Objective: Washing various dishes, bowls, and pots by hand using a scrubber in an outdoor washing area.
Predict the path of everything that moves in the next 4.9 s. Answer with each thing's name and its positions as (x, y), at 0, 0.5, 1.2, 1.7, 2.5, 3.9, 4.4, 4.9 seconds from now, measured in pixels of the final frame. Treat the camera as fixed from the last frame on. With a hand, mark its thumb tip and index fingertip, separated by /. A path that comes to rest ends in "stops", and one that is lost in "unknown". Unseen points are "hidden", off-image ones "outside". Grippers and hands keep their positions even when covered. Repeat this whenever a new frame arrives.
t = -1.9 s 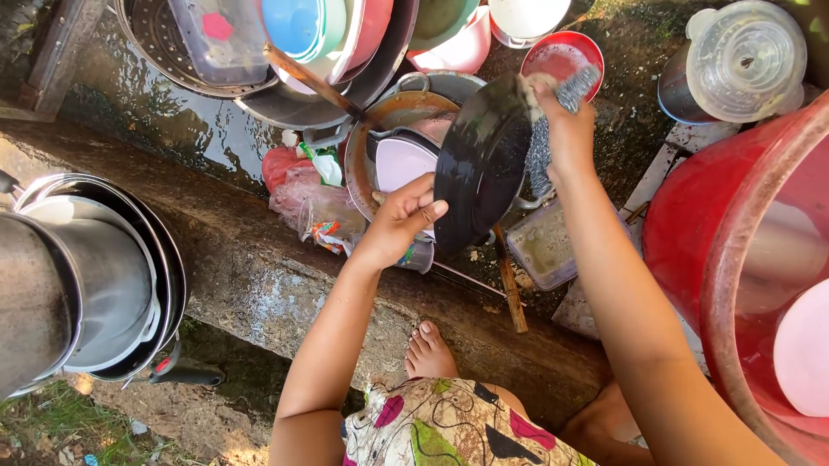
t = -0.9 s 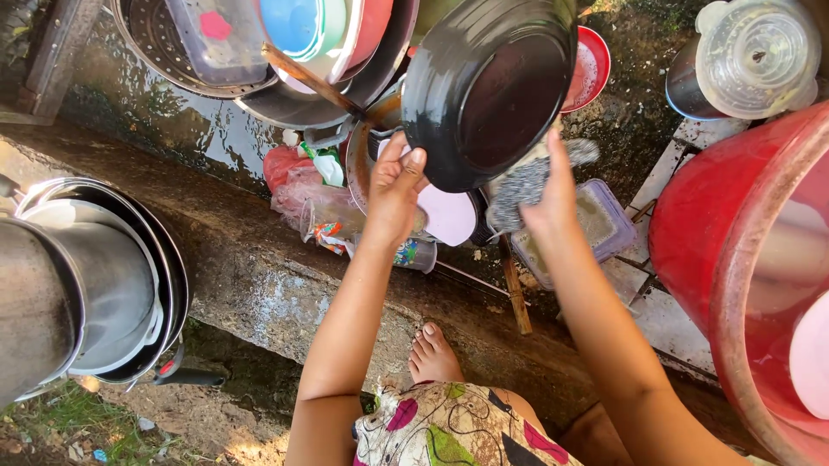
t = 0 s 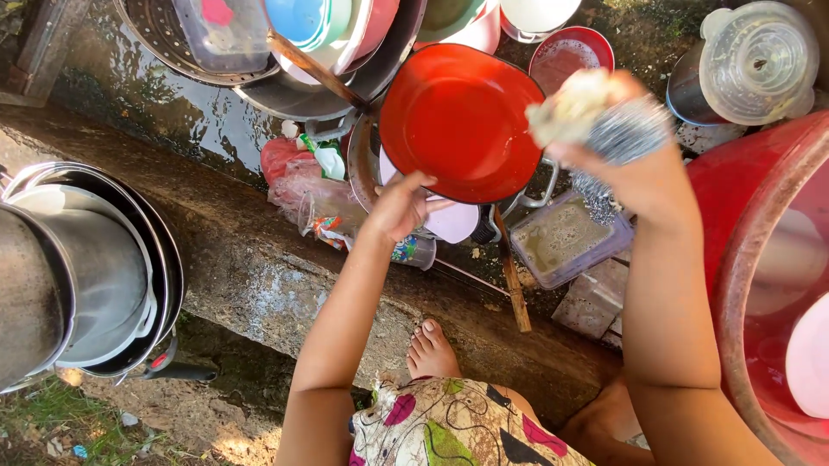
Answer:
red and black plate: (462, 123) (524, 180) (482, 151) (498, 177) (811, 135) (793, 300) stops
steel wool scrubber with rag: (600, 127) (505, 147) (448, 180) (490, 117) (518, 172) (587, 218) (577, 226) (585, 225)
small pink bowl: (473, 32) (473, 32) (473, 32) (473, 32) (473, 32) (483, 51) (485, 32) (500, 22)
left hand: (430, 177)/(440, 157) (481, 224)/(491, 208) (446, 215)/(453, 190) (465, 233)/(472, 209) (762, 216)/(783, 91) (456, 52)/(461, 48) (462, 27)/(465, 15) (491, 31)/(501, 11)
right hand: (538, 161)/(543, 125) (505, 112)/(500, 110) (439, 197)/(445, 170) (466, 135)/(483, 113) (516, 149)/(536, 146) (550, 232)/(579, 202) (553, 258)/(561, 224) (583, 185)/(594, 181)

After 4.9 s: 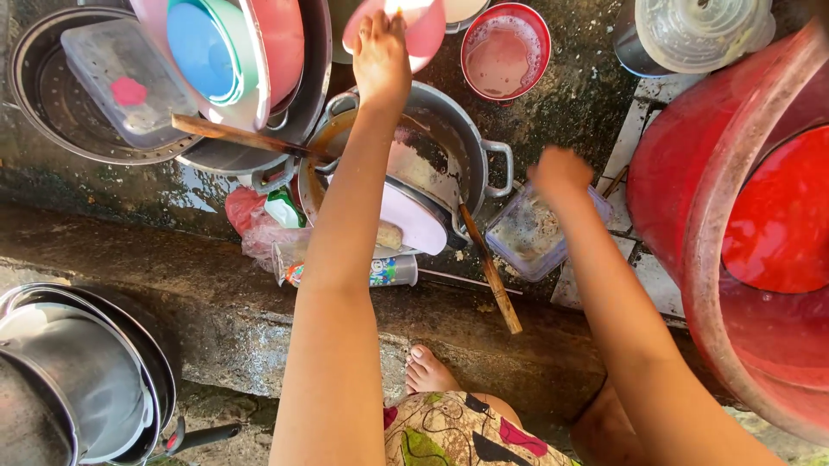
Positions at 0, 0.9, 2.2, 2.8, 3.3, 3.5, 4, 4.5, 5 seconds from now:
steel wool scrubber with rag: (544, 214) (537, 223) (544, 215) (536, 227) (442, 193) (406, 173) (439, 184) (423, 156) (416, 227)
small pink bowl: (399, 28) (339, 15) stops
small red enamel pot: (505, 52) (536, 92) (409, 93) (417, 119) (436, 134) (454, 143) (452, 167) (448, 154) (437, 176)
left hand: (392, 42)/(395, 18) (447, 112)/(451, 96) (391, 132)/(402, 126) (397, 164)/(397, 147) (413, 183)/(396, 158) (419, 192)/(400, 166) (428, 205)/(402, 172) (419, 203)/(398, 165) (387, 178)/(373, 138)
right hand: (535, 171)/(546, 163) (542, 111)/(541, 109) (506, 249)/(526, 206) (532, 227)/(535, 202) (460, 210)/(462, 142) (432, 202)/(408, 161) (440, 193)/(456, 188) (444, 128)/(413, 136) (433, 234)/(405, 222)

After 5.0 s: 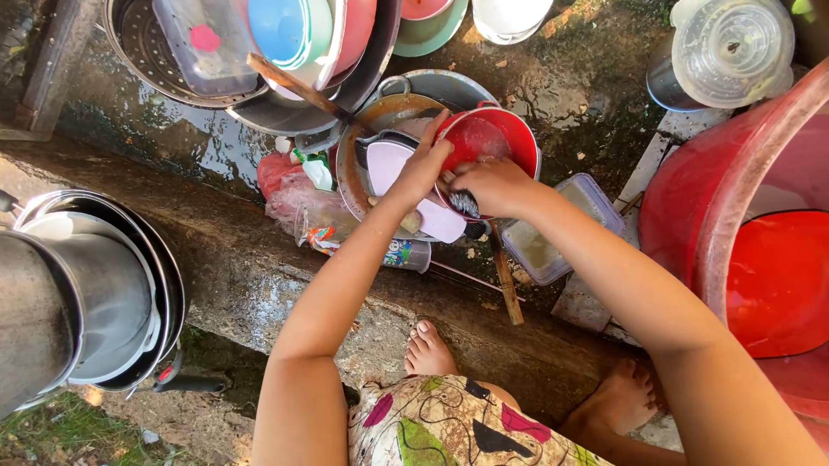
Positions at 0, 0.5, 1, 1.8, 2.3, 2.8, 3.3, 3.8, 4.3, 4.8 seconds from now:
steel wool scrubber with rag: (466, 192) (489, 153) (468, 200) (565, 177) (548, 120) (500, 103) (522, 86) (546, 79) (478, 187) (549, 102)
small red enamel pot: (487, 158) (495, 177) (484, 157) (498, 127) (446, 93) (474, 126) (483, 138) (482, 142) (510, 90) (479, 135)
left hand: (450, 141)/(440, 110) (469, 157)/(466, 132) (447, 134)/(436, 115) (423, 95)/(460, 102) (459, 116)/(461, 103) (485, 152)/(490, 139) (489, 176)/(497, 158) (489, 174)/(502, 147) (518, 161)/(526, 146) (458, 134)/(477, 132)
right hand: (476, 207)/(452, 193) (486, 176)/(477, 165) (449, 185)/(444, 180) (570, 103)/(540, 94) (533, 104)/(538, 92) (484, 94)/(512, 74) (489, 103)/(524, 69) (511, 88)/(544, 67) (520, 146)/(505, 145) (526, 85)/(560, 81)

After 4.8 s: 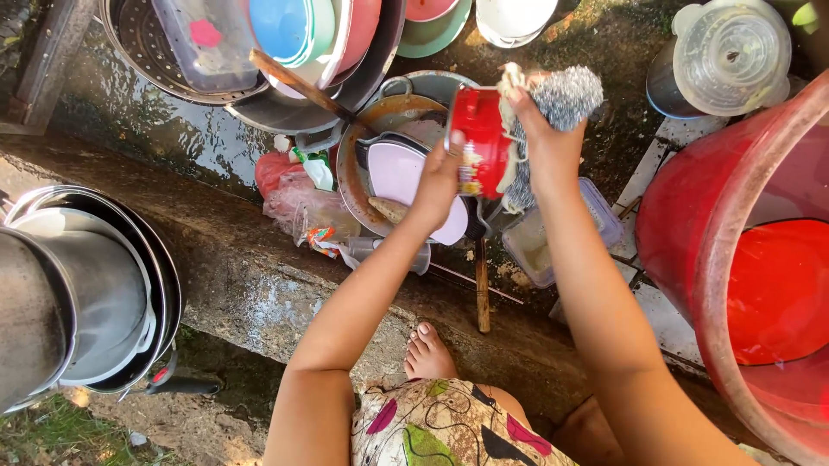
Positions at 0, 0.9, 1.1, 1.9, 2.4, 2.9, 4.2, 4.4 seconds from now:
steel wool scrubber with rag: (551, 110) (490, 201) (498, 204) (513, 188) (567, 152) (521, 93) (591, 96) (554, 117)
small red enamel pot: (482, 141) (466, 109) (473, 118) outside (819, 369) stops
white enamel pot with floral print: (516, 18) (516, 18) (516, 18) (516, 18) (516, 18) (516, 18) (539, 69) (481, 99)
left hand: (460, 139)/(479, 137) (461, 132)/(476, 139) (456, 131)/(476, 135) outside (722, 184)/(735, 146) (397, 227)/(383, 212) (465, 211)/(469, 208) (430, 120)/(461, 121)
right hand: (528, 92)/(561, 89) (478, 175)/(477, 167) (487, 176)/(495, 174) (529, 159)/(518, 167) (566, 137)/(581, 138) (519, 109)/(533, 72) (585, 60)/(604, 61) (532, 125)/(539, 96)

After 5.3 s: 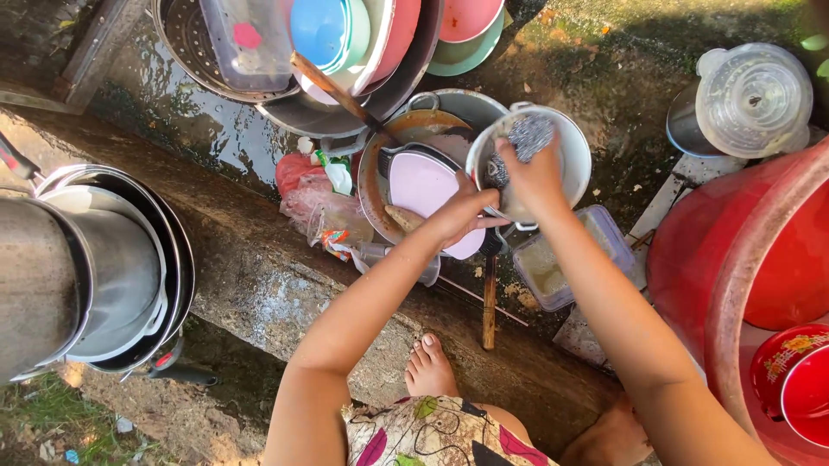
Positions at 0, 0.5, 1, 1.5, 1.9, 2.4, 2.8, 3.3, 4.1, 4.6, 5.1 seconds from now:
steel wool scrubber with rag: (523, 142) (525, 184) (509, 172) (544, 178) (517, 197) (540, 180) (494, 223) (550, 203) (569, 179) (548, 158) (503, 143)
white enamel pot with floral print: (531, 164) (520, 178) (521, 156) (510, 153) (514, 165) (520, 175) (512, 185) (508, 181) (503, 138) (441, 137) (476, 175)
left hand: (496, 193)/(481, 172) (486, 196)/(470, 169) (483, 180)/(464, 142) (481, 157)/(455, 124) (486, 152)/(474, 119) (492, 151)/(491, 134) (483, 161)/(465, 155) (489, 175)/(467, 153) (432, 138)/(465, 141) (438, 146)/(437, 124) (485, 192)/(486, 160)
right hand: (503, 137)/(516, 123) (519, 210)/(502, 202) (512, 180)/(523, 163) (507, 174)/(511, 159) (507, 189)/(505, 176) (526, 180)/(521, 167) (457, 229)/(472, 194) (506, 233)/(494, 194) (544, 166)/(524, 141) (522, 153)/(529, 143) (481, 163)/(491, 135)

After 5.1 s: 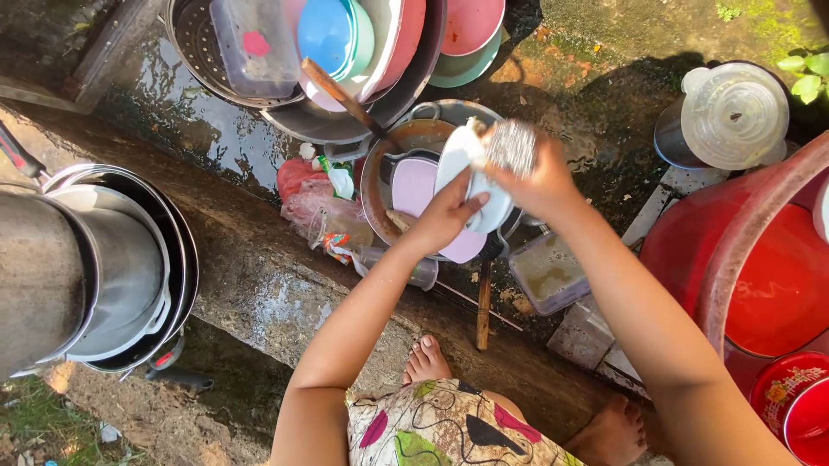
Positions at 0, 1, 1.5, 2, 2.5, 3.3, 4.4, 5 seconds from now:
steel wool scrubber with rag: (503, 146) (536, 187) (496, 174) (469, 187) (472, 202) (535, 188) (594, 128) (544, 136)
white enamel pot with floral print: (473, 179) (480, 147) (463, 140) (425, 129) (447, 129) (467, 130) (527, 179) (508, 203)
left hand: (482, 194)/(484, 164) (477, 158)/(482, 139) (449, 142)/(459, 130) (432, 145)/(420, 122) (450, 158)/(444, 138) (431, 148)/(432, 124) (483, 184)/(493, 171) (484, 184)/(488, 190)
right hand: (480, 165)/(491, 138) (529, 165)/(532, 156) (476, 198)/(483, 182) (459, 212)/(470, 177) (471, 191)/(473, 176) (521, 163)/(532, 157) (568, 122)/(569, 112) (516, 142)/(529, 135)

